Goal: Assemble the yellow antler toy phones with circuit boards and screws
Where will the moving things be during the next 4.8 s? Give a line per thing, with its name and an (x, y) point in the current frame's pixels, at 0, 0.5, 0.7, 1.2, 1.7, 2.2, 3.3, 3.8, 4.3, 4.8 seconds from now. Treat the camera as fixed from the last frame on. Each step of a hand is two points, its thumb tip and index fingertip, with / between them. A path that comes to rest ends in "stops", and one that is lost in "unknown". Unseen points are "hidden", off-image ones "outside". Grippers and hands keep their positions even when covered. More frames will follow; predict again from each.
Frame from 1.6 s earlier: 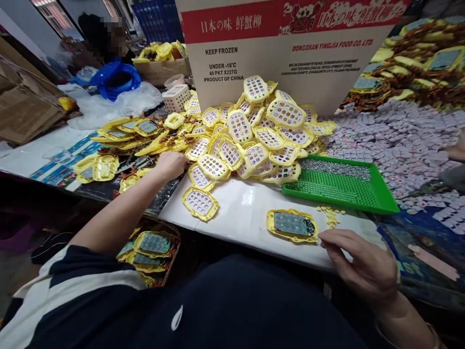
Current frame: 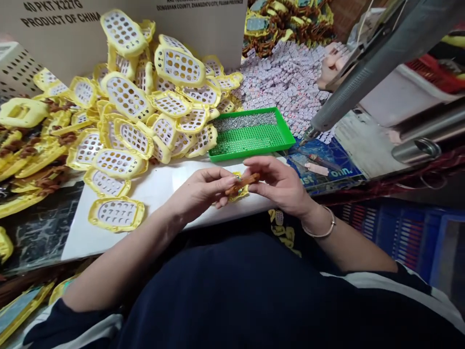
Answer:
yellow back shell with circuit board: (235, 190) (230, 188) (222, 192) (221, 193) (220, 193) (220, 192) (220, 194) (215, 197) stops
brown plastic antlers: (248, 179) (255, 179) (249, 185) (240, 184) stops
yellow front shell with keypad holes: (116, 213) (116, 213) (116, 213) (116, 213) (116, 213) (116, 213) (116, 213) (116, 213) (118, 218) (119, 197)
white rubber keypad: hidden hidden hidden hidden hidden hidden hidden hidden (350, 130) (224, 191)
left hand: (245, 180)/(234, 186) (235, 198)/(235, 183) (224, 199)/(226, 189) (224, 200)/(226, 190) (223, 199)/(225, 190) (223, 199)/(226, 191) (213, 203)/(218, 183) unknown
right hand: (244, 187)/(241, 169) (250, 180)/(253, 174) (242, 184)/(240, 176) (233, 188)/(230, 182) (235, 179)/(234, 178) (233, 179)/(232, 180) (235, 175)/(232, 174) (345, 132)/(340, 135) (338, 127)/(338, 125) (237, 193)/(229, 193)

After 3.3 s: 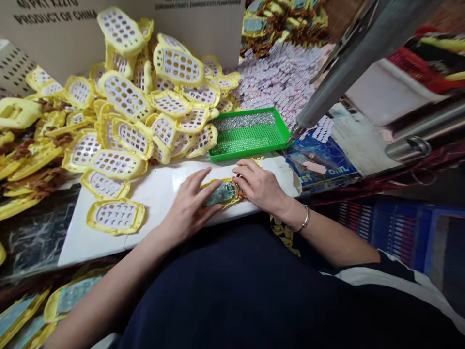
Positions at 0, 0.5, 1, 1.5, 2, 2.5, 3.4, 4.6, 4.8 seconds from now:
yellow front shell with keypad holes: (116, 215) (116, 215) (115, 221) (116, 199) (181, 182) (193, 194) (191, 193) (203, 184) (206, 183)
white rubber keypad: hidden hidden (344, 128) (225, 190) (206, 192) (192, 179) (188, 194) (209, 183) (211, 182)
right hand: (235, 175)/(231, 173) (340, 130)/(334, 133) (333, 126)/(333, 123) (239, 192)/(231, 192) (220, 197)/(209, 198) (206, 185)/(189, 180) (189, 219)/(185, 206) (224, 196)/(213, 196) (219, 199)/(211, 194)

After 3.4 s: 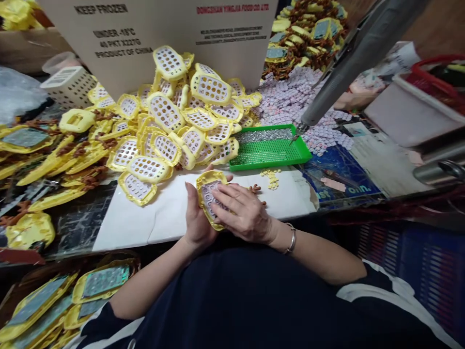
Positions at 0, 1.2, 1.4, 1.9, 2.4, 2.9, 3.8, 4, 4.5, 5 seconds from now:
yellow front shell with keypad holes: (214, 198) (230, 191) (233, 190) (261, 190) (246, 188) (242, 186) (219, 186) (213, 190) (206, 193) (205, 195)
white rubber keypad: (214, 198) (232, 190) (233, 189) (253, 189) (247, 188) (243, 186) (219, 186) (213, 189) (207, 192) (204, 194)
left hand: (190, 175)/(216, 167) (207, 170)/(229, 161) (214, 172)/(236, 164) (233, 164)/(264, 165) (223, 169)/(252, 162) (220, 170)/(242, 160) (189, 166)/(223, 161) (183, 171)/(216, 166) (181, 176)/(210, 171) (181, 177)/(208, 172)
right hand: (214, 221)/(210, 209) (246, 204)/(236, 202) (240, 206)/(232, 201) (254, 205)/(253, 202) (251, 208)/(256, 209) (253, 211)/(251, 208) (231, 217)/(226, 206) (227, 215)/(220, 209) (214, 216)/(216, 219) (212, 217)/(207, 217)

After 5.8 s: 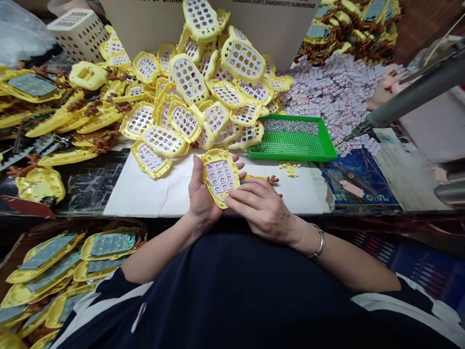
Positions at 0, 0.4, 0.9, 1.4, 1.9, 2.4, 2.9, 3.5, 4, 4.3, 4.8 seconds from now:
yellow back shell with circuit board: (253, 180) (251, 189) (256, 186) (262, 189) (245, 180) (245, 185) (245, 187) (232, 177) (235, 176) (234, 176) (238, 197)
brown plastic antlers: (272, 181) (275, 192) (278, 167) (268, 157) (228, 157) (229, 160) (229, 164) (211, 155) (216, 151) (215, 150) (232, 165)
yellow front shell with keypad holes: (221, 177) (219, 176) (223, 186) (234, 187) (233, 183) (235, 188) (241, 191) (230, 181) (231, 180) (231, 179) (238, 199)
white rubber keypad: (221, 177) (219, 176) (223, 185) (234, 185) hidden hidden hidden hidden hidden hidden hidden
left hand: (195, 156)/(229, 154) (203, 147)/(227, 152) (207, 159)/(234, 161) (213, 161)/(243, 159) (231, 169)/(236, 157) (232, 179)/(241, 160) (228, 182)/(244, 159) (228, 169)/(226, 157) (206, 159)/(225, 143) (204, 158)/(233, 148) (236, 187)/(235, 171)
right hand: (239, 209)/(224, 203) (263, 208)/(273, 172) (272, 187)/(263, 169) (268, 192)/(258, 157) (234, 197)/(241, 155) (236, 203)/(241, 161) (232, 203)/(245, 162) (230, 203)/(238, 167) (231, 195)/(236, 158) (230, 195)/(234, 156) (248, 183)/(246, 172)

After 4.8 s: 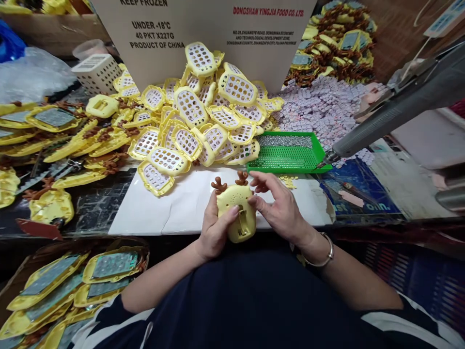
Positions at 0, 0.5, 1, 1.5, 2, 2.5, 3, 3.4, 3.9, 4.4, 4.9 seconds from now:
yellow back shell with circuit board: (238, 212) (243, 233) (252, 235) (249, 232) (252, 232) (257, 235) (256, 239) (251, 241) (253, 235) (249, 233) (255, 231)
brown plastic antlers: (230, 182) (247, 203) (261, 211) (260, 216) (265, 216) (272, 217) (273, 230) (270, 228) (264, 218) (252, 210) (263, 208)
yellow front shell with keypad holes: (237, 214) (243, 234) (249, 231) (245, 228) (250, 227) (253, 229) (256, 233) (249, 235) (249, 228) (248, 230) (254, 228)
left hand: (235, 203)/(233, 187) (244, 216)/(246, 218) (257, 230)/(258, 225) (256, 233)/(258, 223) (253, 234)/(258, 232) (253, 234)/(258, 225) (259, 246)/(263, 233) (256, 246)/(260, 233) (250, 234)/(252, 225) (244, 225)/(246, 216) (256, 225)/(255, 214)
right hand: (246, 199)/(244, 188) (253, 216)/(250, 221) (249, 222)/(250, 220) (249, 220)/(255, 224) (253, 222)/(257, 224) (261, 219)/(257, 222) (257, 236)/(259, 234) (254, 236)/(254, 230) (253, 228)/(252, 218) (259, 219)/(258, 220) (265, 221)/(264, 221)

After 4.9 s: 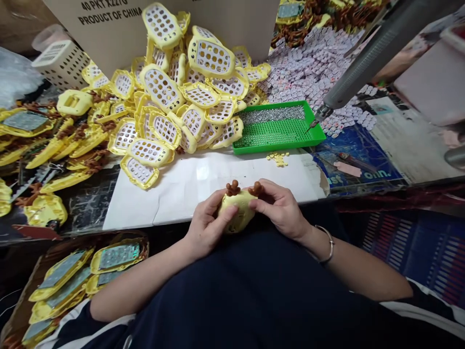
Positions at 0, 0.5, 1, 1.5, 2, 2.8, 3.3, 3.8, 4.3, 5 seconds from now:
yellow back shell with circuit board: (237, 212) (241, 210) (241, 214) (245, 215) (247, 219) (246, 207) (235, 199) (229, 199) (235, 193) (229, 194)
brown plastic antlers: (244, 188) (256, 196) (258, 204) (265, 208) (271, 213) hidden hidden hidden hidden hidden
yellow front shell with keypad holes: (235, 209) (240, 205) (241, 209) (244, 208) (247, 214) (244, 201) (234, 193) (228, 194) (234, 187) (227, 189)
left hand: (236, 205)/(239, 195) (246, 218)/(251, 202) (245, 219)/(252, 204) (238, 218)/(242, 208) (241, 223)/(245, 215) (236, 214)/(239, 202) (229, 203)/(230, 192) (223, 202)/(232, 192) (222, 202)/(225, 187) (224, 178)/(228, 189)
right hand: (244, 201)/(248, 201) (240, 212)/(242, 198) (240, 209)/(242, 208) (250, 215)/(245, 202) (249, 223)/(245, 210) (257, 201)/(254, 192) (238, 202)/(239, 187) (230, 201)/(225, 190) (247, 191)/(244, 180) (235, 198)/(233, 180)

